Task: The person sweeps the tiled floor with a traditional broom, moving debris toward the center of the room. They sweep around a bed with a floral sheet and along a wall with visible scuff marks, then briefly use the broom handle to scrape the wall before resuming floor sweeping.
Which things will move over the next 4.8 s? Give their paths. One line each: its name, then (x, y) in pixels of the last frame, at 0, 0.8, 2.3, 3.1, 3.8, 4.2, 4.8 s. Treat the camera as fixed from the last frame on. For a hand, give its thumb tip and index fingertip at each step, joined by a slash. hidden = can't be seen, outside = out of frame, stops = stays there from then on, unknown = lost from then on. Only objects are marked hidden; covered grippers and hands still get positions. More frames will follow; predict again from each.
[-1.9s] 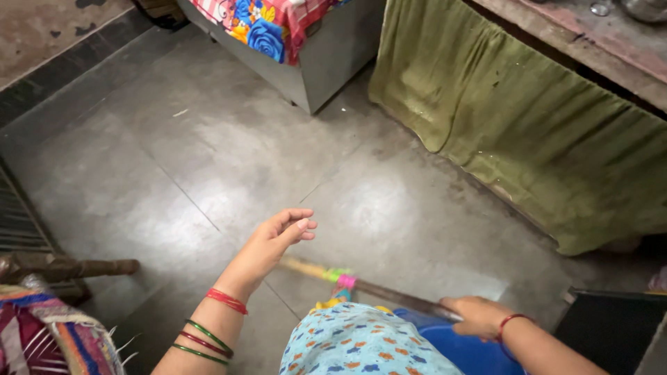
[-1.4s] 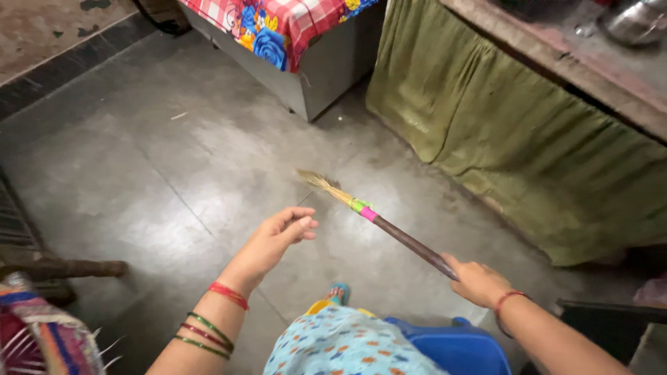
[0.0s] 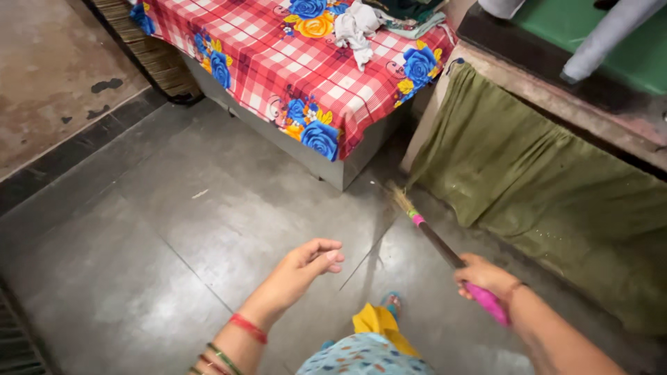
grass broom with brown and pink handle: (430, 235) (437, 183) (415, 131) (407, 144) (417, 172) (430, 180) (394, 224)
left hand: (331, 256)/(340, 247) (379, 177)/(382, 176) (341, 107)/(347, 113) (329, 108)/(336, 118) (350, 106)/(359, 111) (356, 113)/(365, 116) (341, 111)/(350, 117)
right hand: (455, 278)/(451, 267) (445, 207)/(447, 206) (416, 156)/(419, 155) (425, 168)/(425, 165) (467, 185)/(462, 183) (508, 199)/(494, 187) (474, 215)/(453, 213)

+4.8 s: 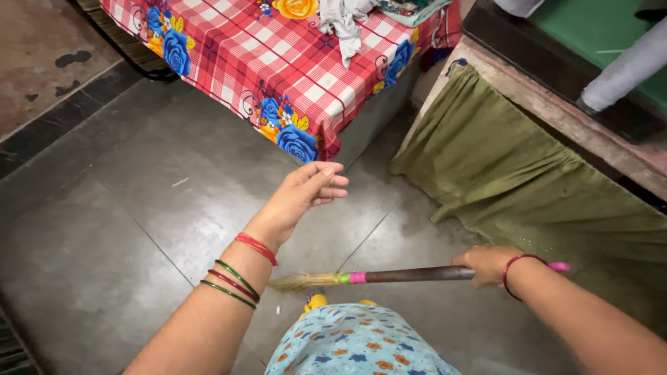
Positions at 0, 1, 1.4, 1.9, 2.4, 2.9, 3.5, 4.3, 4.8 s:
grass broom with brown and pink handle: (388, 276) (365, 248) (441, 212) (425, 227) (406, 187) (393, 171) (387, 176) (400, 213) (387, 187)
left hand: (328, 170)/(340, 170) (302, 174)/(316, 174) (319, 177)/(332, 174) (329, 177)/(342, 176) (361, 195)/(370, 197) (357, 189)/(368, 192) (330, 199)/(339, 203) (404, 235)/(409, 238) (438, 241)/(438, 244)
right hand: (482, 283)/(457, 270) (450, 254)/(431, 241) (505, 254)/(502, 242) (470, 283)/(472, 272) (396, 208)/(396, 212) (383, 201)/(384, 200) (374, 213)/(391, 201) (453, 282)/(444, 252) (390, 238)/(388, 231)

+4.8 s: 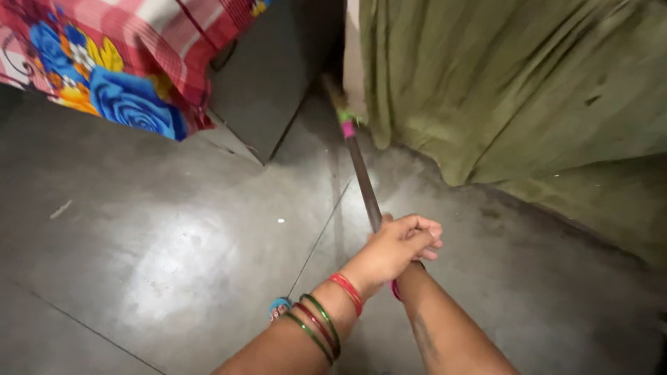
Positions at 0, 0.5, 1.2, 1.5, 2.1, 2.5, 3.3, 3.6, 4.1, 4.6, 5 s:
grass broom with brown and pink handle: (357, 158) (349, 165) (346, 231) (347, 255) (395, 259) (358, 314) (276, 312) (311, 321) (273, 272) (299, 294) (218, 323)
left hand: (432, 232)/(435, 235) (371, 231)/(381, 227) (490, 280)/(497, 276) (548, 312)/(554, 308) outside outside outside outside outside outside outside
right hand: (376, 231)/(373, 220) (372, 225)/(371, 209) (417, 288)/(405, 269) (412, 313)/(412, 294) outside/(454, 342) outside outside outside outside/(380, 345) outside outside/(299, 345)

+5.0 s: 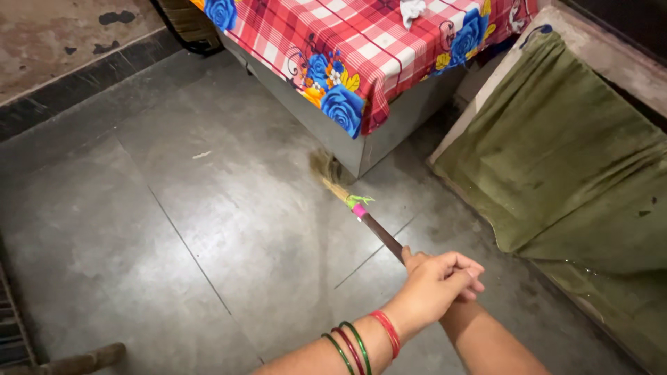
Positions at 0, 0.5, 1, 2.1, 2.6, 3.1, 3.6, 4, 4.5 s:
grass broom with brown and pink handle: (373, 225) (394, 247) (453, 273) (341, 374) (343, 230) (346, 314) (319, 199) (335, 144) (273, 90)
left hand: (471, 270)/(478, 275) (499, 286)/(503, 288) (523, 331)/(526, 332) outside (400, 292)/(410, 287) (372, 251)/(385, 252) (355, 148)/(366, 150) (331, 83)/(341, 90) (262, 18)/(273, 31)
right hand: (419, 277)/(412, 247) (475, 315)/(474, 315) (470, 329)/(469, 328) outside/(441, 364) (408, 293)/(408, 284) (369, 303)/(355, 288) (398, 198)/(396, 193) (384, 136)/(371, 130) (331, 70)/(322, 68)

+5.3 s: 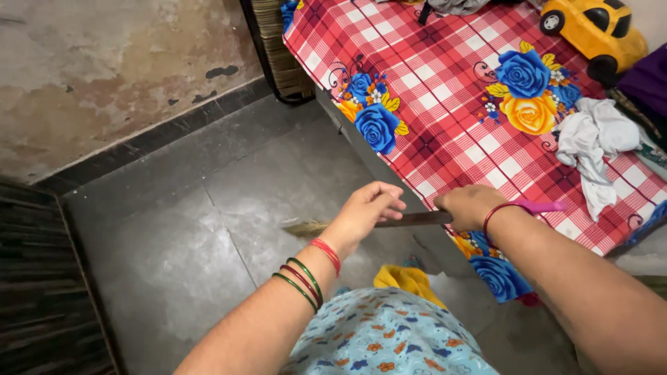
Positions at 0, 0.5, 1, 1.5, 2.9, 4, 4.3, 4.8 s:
grass broom with brown and pink handle: (384, 222) (382, 225) (425, 253) (534, 356) (595, 352) (419, 371) outside outside
left hand: (394, 193)/(400, 194) (380, 187)/(385, 190) (447, 214)/(451, 218) (556, 295)/(555, 296) (558, 368)/(551, 361) outside outside outside
right hand: (456, 227)/(444, 213) (453, 224)/(435, 209) (505, 281)/(491, 259) outside outside outside outside outside

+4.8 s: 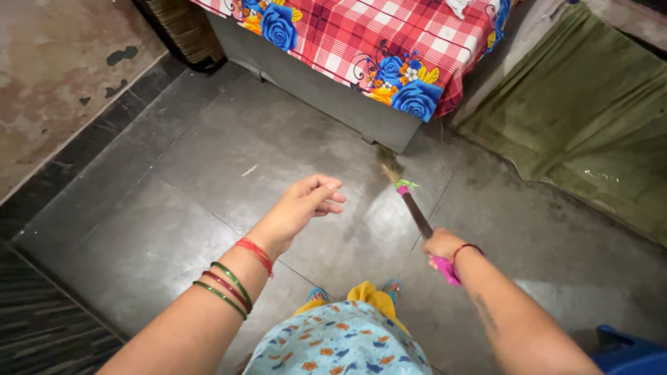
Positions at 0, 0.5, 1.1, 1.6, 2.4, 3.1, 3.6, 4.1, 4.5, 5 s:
grass broom with brown and pink handle: (412, 206) (415, 201) (396, 204) (396, 214) (412, 225) (380, 207) (387, 183) (369, 193) (374, 163) (346, 157)
left hand: (330, 184)/(339, 188) (322, 179)/(331, 183) (315, 172)/(325, 176) (321, 164)/(330, 168) (325, 156)/(333, 161) (282, 162)/(295, 163) (286, 163)/(298, 165) (281, 163)/(292, 165) (287, 158)/(298, 159) (268, 157)/(280, 159)
right hand: (424, 249)/(428, 249) (461, 254)/(454, 242) (461, 237)/(449, 224) (456, 244)/(452, 232) (500, 244)/(484, 225) (436, 233)/(430, 216) (429, 218)/(435, 210) (410, 222)/(410, 217) (376, 179)/(377, 187) (360, 183)/(363, 182)

